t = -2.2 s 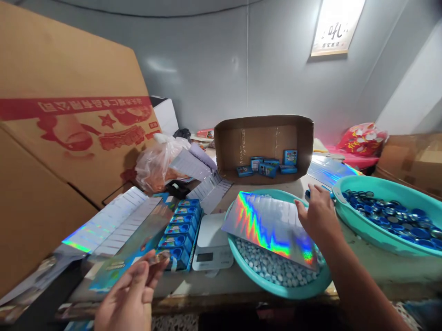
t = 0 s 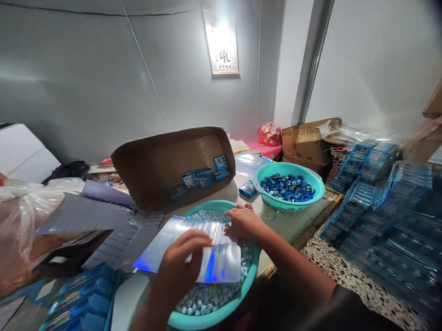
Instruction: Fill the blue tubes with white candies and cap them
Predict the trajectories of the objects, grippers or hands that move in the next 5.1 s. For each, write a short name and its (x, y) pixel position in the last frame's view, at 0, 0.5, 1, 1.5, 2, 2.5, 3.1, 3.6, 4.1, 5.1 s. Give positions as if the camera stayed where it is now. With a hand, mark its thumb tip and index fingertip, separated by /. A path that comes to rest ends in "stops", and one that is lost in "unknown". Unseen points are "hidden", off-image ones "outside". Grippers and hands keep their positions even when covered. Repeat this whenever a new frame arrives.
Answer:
holographic sticker sheet: (191, 251) (203, 255) (209, 252) (205, 248) (216, 240) (203, 252) (212, 246) stops
small silver sticker: hidden hidden hidden hidden (216, 231) (112, 291) outside outside outside outside
left hand: (195, 245)/(210, 247) (214, 225)/(219, 219) (219, 224)/(222, 220) (221, 221)/(225, 213) (225, 226)/(229, 216) (88, 295)/(79, 292) outside outside unknown
right hand: (225, 231)/(226, 221) (227, 224)/(227, 224) (231, 212)/(230, 215) (233, 211)/(231, 215) (238, 207)/(234, 212) (214, 238)/(204, 240) outside outside/(99, 326) outside outside

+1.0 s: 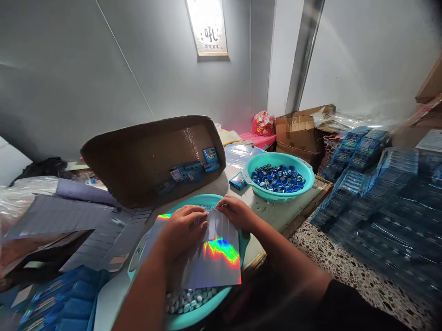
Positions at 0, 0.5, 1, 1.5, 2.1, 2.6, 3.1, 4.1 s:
holographic sticker sheet: (193, 250) (190, 246) (203, 237) (186, 253) (195, 245) stops
small silver sticker: hidden hidden (196, 231) (78, 303) outside outside outside outside
left hand: (204, 221)/(208, 217) (207, 218)/(211, 209) (210, 224)/(214, 213) (39, 316)/(31, 312) outside outside unknown
right hand: (218, 208)/(216, 211) (220, 207)/(217, 211) (225, 202)/(221, 208) (195, 238)/(185, 241) outside outside outside outside

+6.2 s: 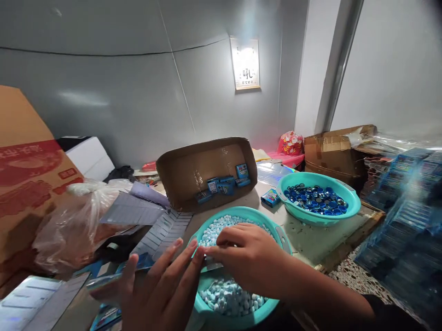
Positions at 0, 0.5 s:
holographic sticker sheet: (180, 271) (191, 312)
left hand: (193, 273)/(204, 251) (187, 285)/(193, 275)
right hand: (223, 259)/(203, 259) (214, 270)/(198, 284)

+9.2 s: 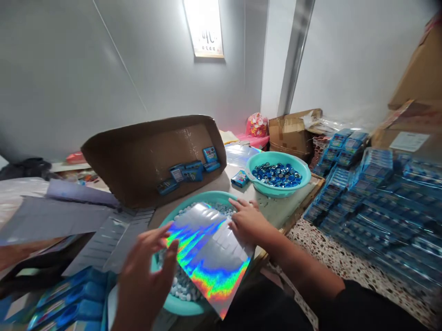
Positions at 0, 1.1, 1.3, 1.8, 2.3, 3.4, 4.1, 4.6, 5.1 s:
holographic sticker sheet: (209, 253) (212, 251) (213, 252) (219, 251) (219, 251) (206, 251) (209, 261) (203, 261) (201, 251)
small silver sticker: hidden (174, 252) outside outside (59, 316) hidden hidden hidden (56, 323)
small silver sticker: hidden hidden hidden hidden hidden hidden (215, 221) (191, 233) outside
right hand: (229, 222)/(231, 221) (230, 217)/(230, 220) (225, 215)/(222, 208) outside/(67, 324) (83, 294)/(87, 300) (230, 227)/(225, 217) (235, 226)/(230, 225) (237, 226)/(232, 226) (193, 253)/(192, 256)

